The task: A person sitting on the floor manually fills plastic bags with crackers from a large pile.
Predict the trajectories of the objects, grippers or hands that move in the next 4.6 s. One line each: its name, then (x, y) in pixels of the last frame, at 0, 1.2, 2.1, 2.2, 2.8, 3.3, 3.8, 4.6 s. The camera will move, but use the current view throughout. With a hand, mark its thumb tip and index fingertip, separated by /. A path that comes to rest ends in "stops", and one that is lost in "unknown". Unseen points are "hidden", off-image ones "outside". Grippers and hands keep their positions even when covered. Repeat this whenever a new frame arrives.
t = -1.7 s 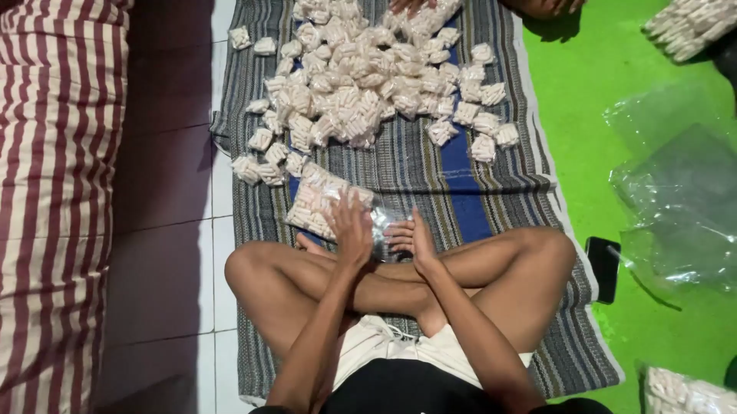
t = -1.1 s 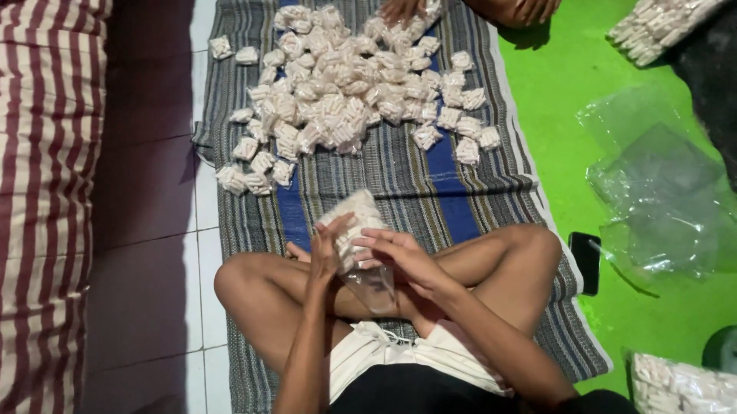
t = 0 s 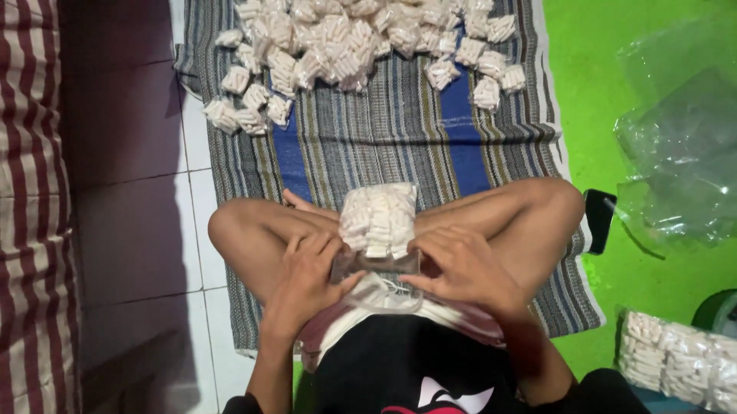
large clear plastic bag of cracker packets: (379, 236) (399, 232) (381, 233) (380, 233) (375, 234) (380, 229) stops
small packet of white crackers: (486, 93) (486, 93) (365, 249) (365, 249) (374, 255) (357, 252) (363, 261) (370, 260)
left hand: (363, 278)/(345, 255) (356, 272)/(348, 243) (345, 250)/(383, 254) (345, 246)/(377, 253) (358, 238)/(387, 242) (343, 236)/(378, 228) (345, 234)/(386, 240) (360, 243)/(400, 249)
right hand: (404, 278)/(413, 252) (493, 127)/(497, 112) (406, 276)/(399, 271) (404, 271)/(397, 266) (400, 271)/(389, 258) (383, 270)/(378, 262) (385, 285)/(373, 264) (389, 288)/(375, 259)

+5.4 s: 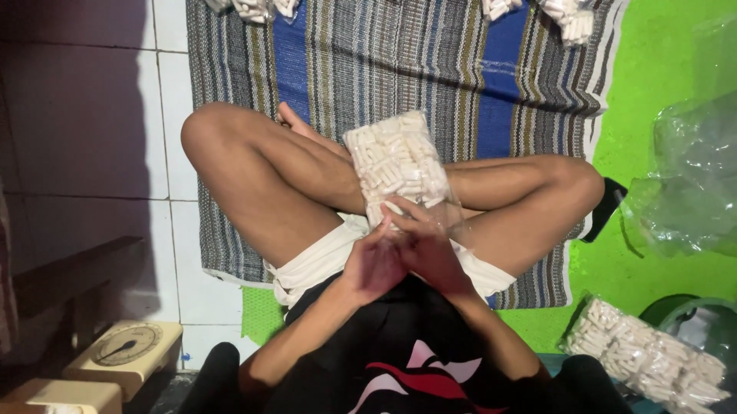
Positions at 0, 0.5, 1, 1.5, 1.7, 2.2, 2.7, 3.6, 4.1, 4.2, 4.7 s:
large clear plastic bag of cracker packets: (400, 173) (403, 172) (405, 166) (399, 153) (401, 142) (375, 99) (370, 100) (378, 94) stops
small packet of white crackers: (381, 213) (381, 213) (380, 216) (379, 209) (381, 194) (368, 144) (363, 147) (375, 144) stops
small packet of white crackers: (500, 7) (500, 7) (500, 7) (500, 7) (500, 7) (500, 7) (500, 7) (453, 180) (407, 182) (410, 192) (401, 206)
left hand: (381, 216)/(404, 241) (359, 174)/(400, 198) (355, 191)/(388, 212) (357, 183)/(390, 192) (353, 176)/(397, 179) (343, 127)/(373, 127) (335, 125)/(370, 128) (343, 121)/(380, 124) (347, 119)/(381, 119) stops
right hand: (384, 236)/(378, 211) (387, 238)/(383, 213) (389, 232)/(381, 216) (385, 227)/(380, 203) (392, 232)/(384, 212) (496, 32)/(510, 14) (493, 31)/(497, 24) (468, 197)/(467, 169) (440, 195)/(434, 148) (447, 202)/(441, 151) (436, 210)/(428, 174)

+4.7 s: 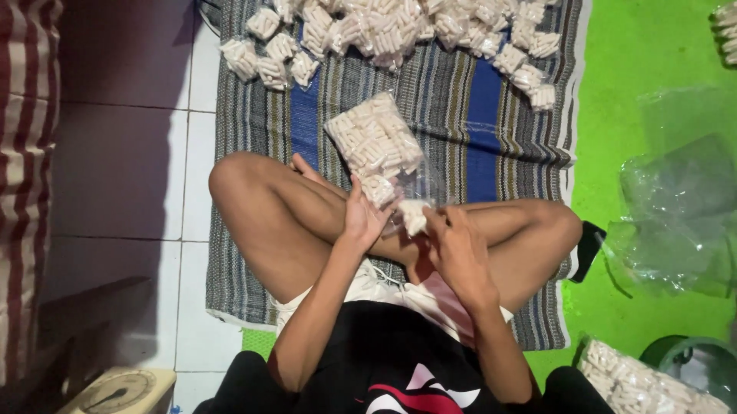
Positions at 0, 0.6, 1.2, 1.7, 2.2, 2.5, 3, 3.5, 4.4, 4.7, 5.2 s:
small packet of white crackers: (413, 216) (386, 188) (385, 189) (387, 185) (387, 184) (388, 187) (390, 192) stops
left hand: (349, 170)/(379, 169) (362, 169)/(383, 172) (378, 174)/(386, 182) (380, 177)/(383, 187) (376, 169)/(386, 178) (385, 164)/(391, 175) (388, 168)/(395, 177) (388, 167)/(398, 175) (388, 170)/(390, 179) stops
right hand: (434, 246)/(425, 214) (384, 206)/(379, 182) (386, 211)/(381, 194) (383, 198)/(381, 185) (385, 204)/(383, 189) (388, 210)/(394, 184) (389, 205)/(387, 181) stops

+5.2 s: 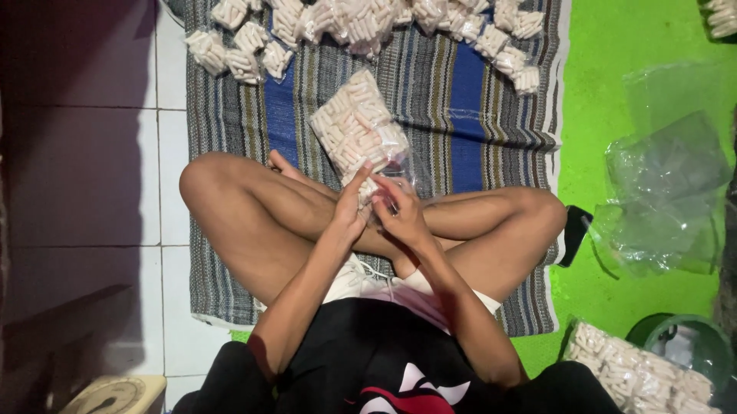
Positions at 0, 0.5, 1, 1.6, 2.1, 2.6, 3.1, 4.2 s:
small packet of white crackers: (525, 79) (525, 79) (525, 79) (525, 79) (525, 79) (525, 79) (541, 83) (543, 151)
right hand: (375, 201)/(372, 177) (374, 199)/(370, 176) (379, 204)/(376, 181) (389, 197)/(383, 182) (458, 183)/(444, 187) (511, 109)/(514, 93) (521, 96)/(537, 83) (557, 166)/(523, 126)

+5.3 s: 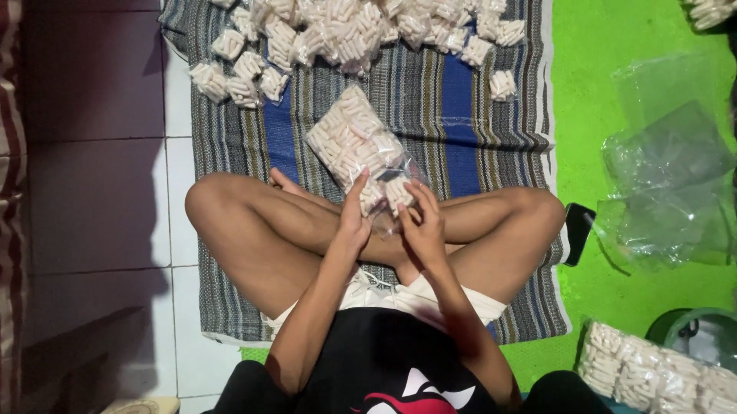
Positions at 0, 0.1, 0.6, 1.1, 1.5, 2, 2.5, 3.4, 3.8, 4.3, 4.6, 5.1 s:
small packet of white crackers: (398, 193) (399, 187) (388, 181) (388, 179) (384, 174) (382, 172) (384, 168) (386, 174) (379, 175) stops
small packet of white crackers: (502, 84) (502, 84) (502, 84) (502, 84) (502, 84) (502, 84) (504, 79) (512, 140) (429, 216) (401, 204) (399, 223) (390, 180)
right hand: (399, 208)/(404, 182) (398, 200)/(407, 174) (393, 193)/(394, 166) (386, 195)/(391, 173) (384, 190)/(394, 172) (463, 131)/(467, 138) (482, 98)/(499, 73) (543, 133)/(510, 114) (431, 220)/(426, 198) (389, 208)/(403, 189) (392, 221)/(394, 208) (393, 185)/(411, 166)

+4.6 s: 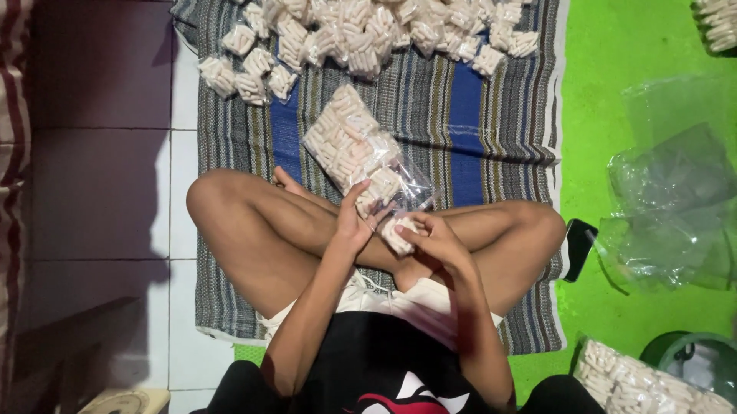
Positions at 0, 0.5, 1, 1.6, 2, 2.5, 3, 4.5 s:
small packet of white crackers: (402, 233) (396, 191) (389, 186) (396, 191) (397, 191) (397, 194) (390, 199) (390, 188)
left hand: (368, 178)/(372, 182) (369, 176)/(372, 182) (377, 176)/(375, 186) (384, 178)/(376, 186) (392, 181)/(382, 188) (389, 187)/(383, 192) (393, 188)/(386, 191) (383, 173)/(377, 183)
right hand: (395, 230)/(398, 217) (398, 194)/(417, 176) (392, 188)/(396, 167) (393, 192)/(398, 175) (401, 193)/(409, 176) (406, 194)/(411, 180) (396, 194)/(406, 185) (387, 194)/(393, 172)

